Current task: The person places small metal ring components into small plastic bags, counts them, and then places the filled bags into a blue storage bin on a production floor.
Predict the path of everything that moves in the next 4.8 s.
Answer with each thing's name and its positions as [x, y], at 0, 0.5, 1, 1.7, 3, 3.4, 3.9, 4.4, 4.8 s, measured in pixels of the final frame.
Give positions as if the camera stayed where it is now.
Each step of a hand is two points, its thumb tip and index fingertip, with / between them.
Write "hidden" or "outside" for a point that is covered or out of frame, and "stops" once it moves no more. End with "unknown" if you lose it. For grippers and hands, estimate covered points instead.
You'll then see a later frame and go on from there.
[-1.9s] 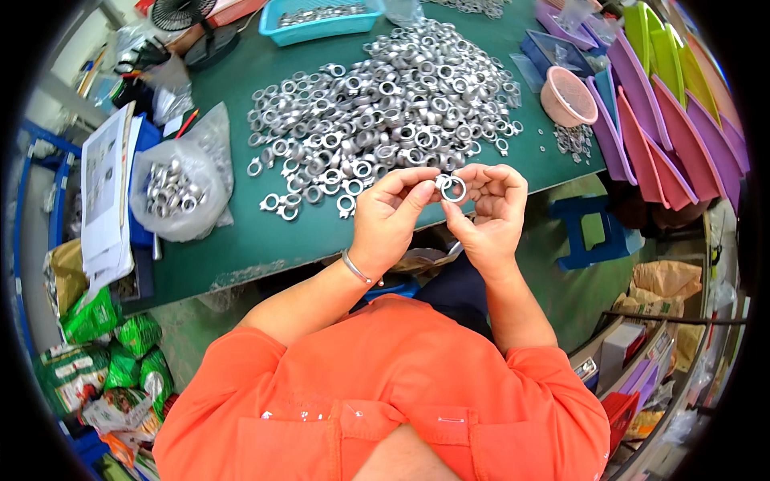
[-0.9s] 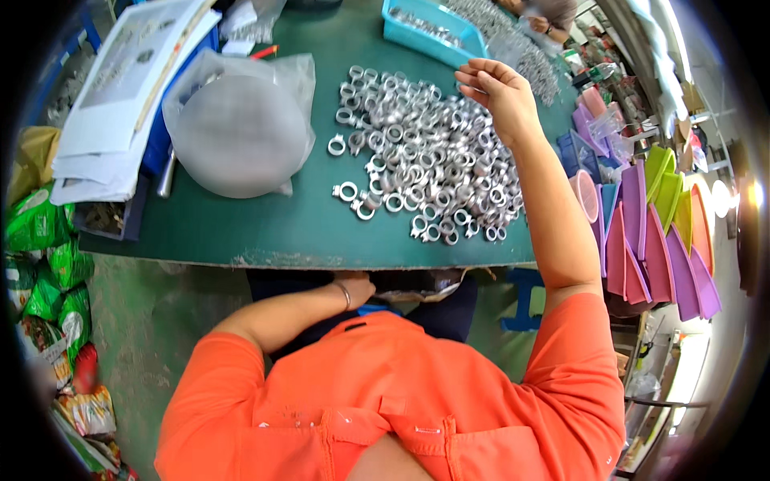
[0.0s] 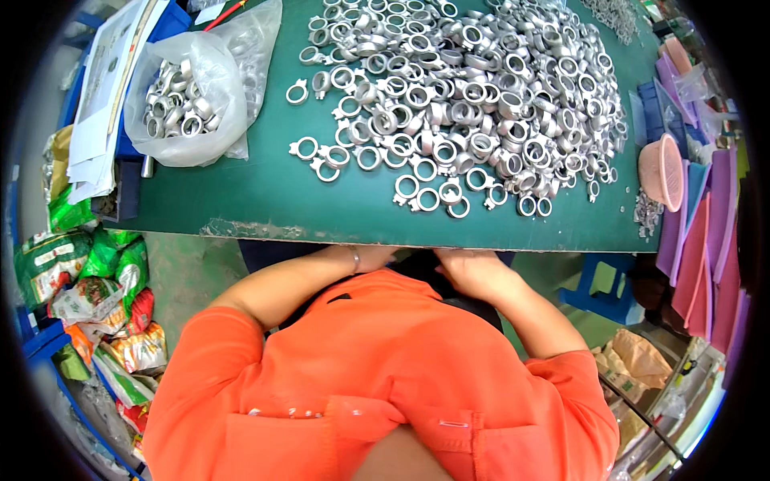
brown foil-lined bag: [425, 259] [445, 262] [445, 284] [405, 306] stops
metal ring: [457, 207] [457, 207] [467, 200] [446, 215] [409, 250] [421, 246] [420, 249] [401, 263] hidden
metal ring: [478, 179] [478, 179] [478, 179] [478, 179] [478, 179] [478, 179] [478, 179] [478, 179] [440, 236]
left hand: [397, 256]/[414, 242] [411, 281]/[412, 273] [412, 284]/[417, 273] [414, 213]/[421, 200] [386, 249]/[400, 241] [403, 250]/[413, 240] [415, 264]/[421, 239] [392, 259]/[407, 251] [402, 262]/[408, 240]
right hand: [445, 260]/[436, 247] [462, 278]/[456, 272] [462, 198]/[472, 194] [435, 229]/[462, 219] [403, 257]/[439, 247] [410, 255]/[448, 246] [441, 253]/[452, 233] [427, 250]/[434, 242] [444, 242]/[447, 235]

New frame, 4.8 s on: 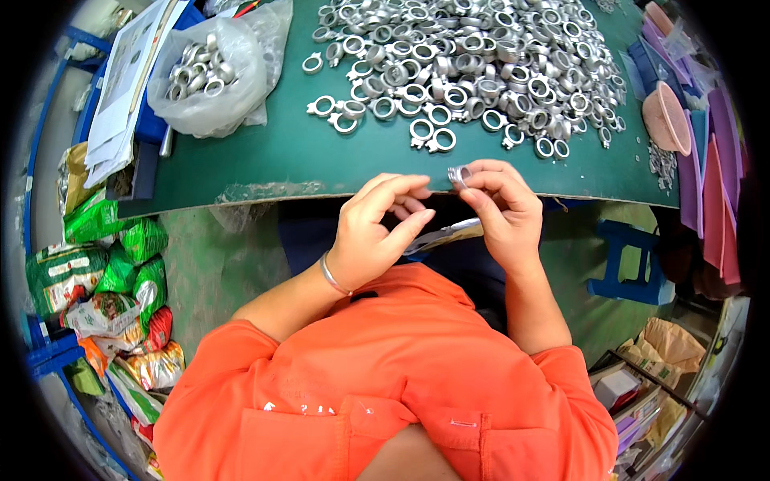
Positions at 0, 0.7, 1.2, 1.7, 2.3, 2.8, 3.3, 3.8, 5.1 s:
metal ring: [443, 141] [443, 141] [456, 158] [445, 207] hidden hidden hidden hidden hidden
metal ring: [421, 130] [421, 130] [421, 140] [417, 162] [420, 156] [422, 214] hidden hidden hidden
metal ring: [513, 135] [513, 135] [513, 135] [513, 135] [507, 148] [440, 201] hidden hidden hidden
metal ring: hidden hidden hidden hidden [438, 115] [438, 115] [439, 117] [451, 150] hidden
metal ring: hidden hidden hidden hidden [408, 106] [408, 106] [408, 106] [427, 137] hidden
left hand: [423, 215]/[426, 188] [414, 222]/[422, 213] [415, 158]/[421, 143] [416, 168]/[423, 147] [411, 178]/[412, 163] [422, 230]/[411, 220] [407, 130]/[392, 114] [420, 157]/[419, 128] [420, 169]/[412, 157]
right hand: [464, 191]/[466, 183] [443, 220]/[444, 209] [458, 174]/[463, 163] [457, 220]/[464, 217] [506, 162]/[512, 153] [455, 214]/[456, 202] [441, 147]/[447, 126] [447, 167]/[457, 135] [479, 146]/[494, 133]

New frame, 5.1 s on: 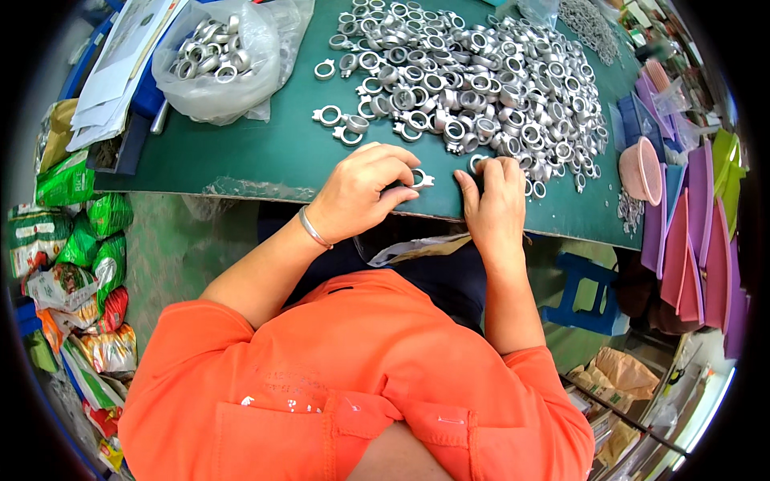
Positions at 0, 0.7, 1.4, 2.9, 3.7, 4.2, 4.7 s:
brown foil-lined bag: [419, 248] [419, 248] [419, 248] [424, 231] [426, 247] stops
metal ring: [417, 179] [410, 222] hidden hidden hidden hidden hidden
metal ring: [478, 165] [418, 225] hidden hidden hidden hidden hidden
left hand: [410, 191]/[406, 180] [405, 234]/[398, 225] [403, 171]/[378, 101] [385, 252]/[367, 246] [420, 256]/[426, 247] [414, 183]/[410, 153] [427, 175]/[417, 157]
right hand: [465, 176]/[481, 167] [427, 234]/[428, 220] [407, 136]/[419, 101] [434, 265]/[447, 262] [431, 166]/[433, 140] [434, 167]/[454, 135] [459, 158]/[465, 141]

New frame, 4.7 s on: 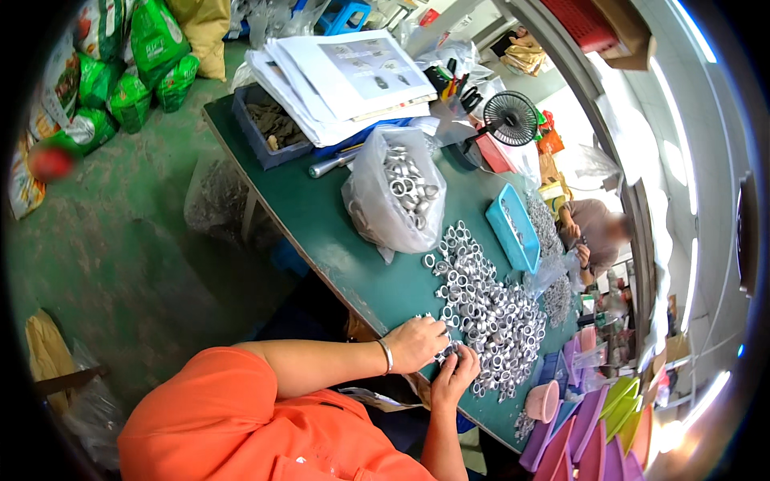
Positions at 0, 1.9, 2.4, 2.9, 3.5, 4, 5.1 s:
left hand: [434, 356]/[438, 344] [425, 358]/[438, 342] [425, 358]/[437, 342] [425, 359]/[436, 342] [425, 357]/[436, 340] [421, 358]/[434, 343] [416, 357]/[429, 341]

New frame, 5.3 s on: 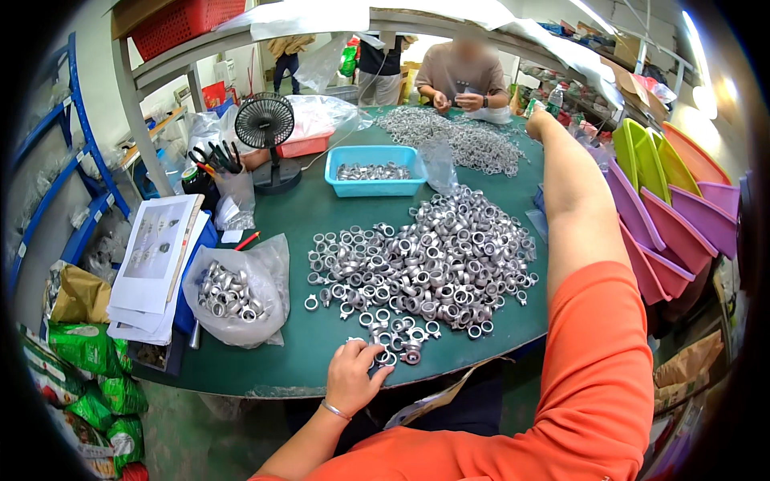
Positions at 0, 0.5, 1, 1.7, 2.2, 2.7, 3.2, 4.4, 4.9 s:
left hand: [390, 369]/[381, 351] [388, 368]/[379, 351] [385, 366]/[377, 352] [386, 367]/[377, 352] [384, 368]/[376, 353] [384, 368]/[374, 354] [382, 365]/[379, 362] [396, 424]/[405, 421] [405, 401]/[399, 385]
right hand: [525, 126]/[525, 109] [444, 255]/[426, 240] [417, 345]/[415, 334] [411, 356]/[415, 341] [413, 357]/[413, 342] [418, 353]/[417, 339] [429, 364]/[427, 350] [408, 368]/[407, 359] [385, 356]/[381, 340]

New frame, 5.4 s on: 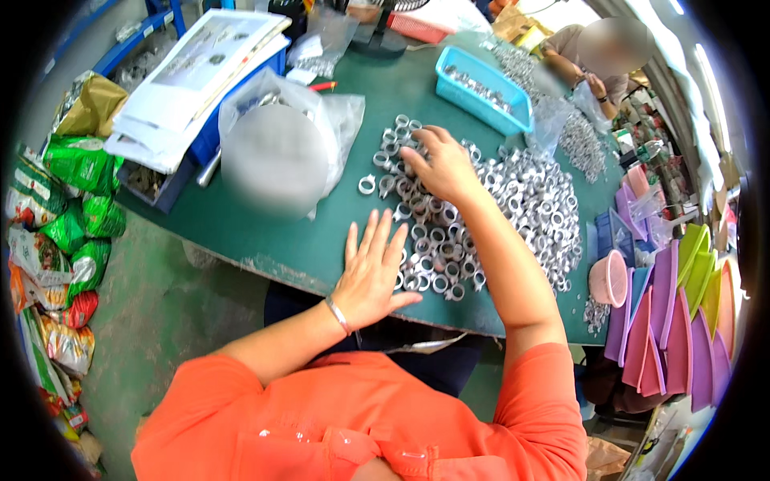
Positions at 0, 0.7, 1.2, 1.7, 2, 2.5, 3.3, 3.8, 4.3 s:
metal ring: hidden hidden hidden hidden hidden [426, 281] [426, 281] [423, 293] [418, 296]
left hand: [415, 297]/[403, 225] [406, 283]/[369, 196] [400, 283]/[362, 197] [395, 282]/[386, 205] [402, 307]/[404, 225] [397, 292]/[408, 261] [405, 304]/[414, 295] [412, 302]/[415, 296] [409, 298]/[414, 285]
right hand: [406, 151]/[416, 131] [372, 187]/[370, 184] [371, 211]/[373, 190] [422, 238]/[427, 225] [422, 286]/[436, 250] [461, 294]/[472, 275] [441, 296]/[452, 288] [435, 297]/[443, 287] [425, 301]/[430, 292]

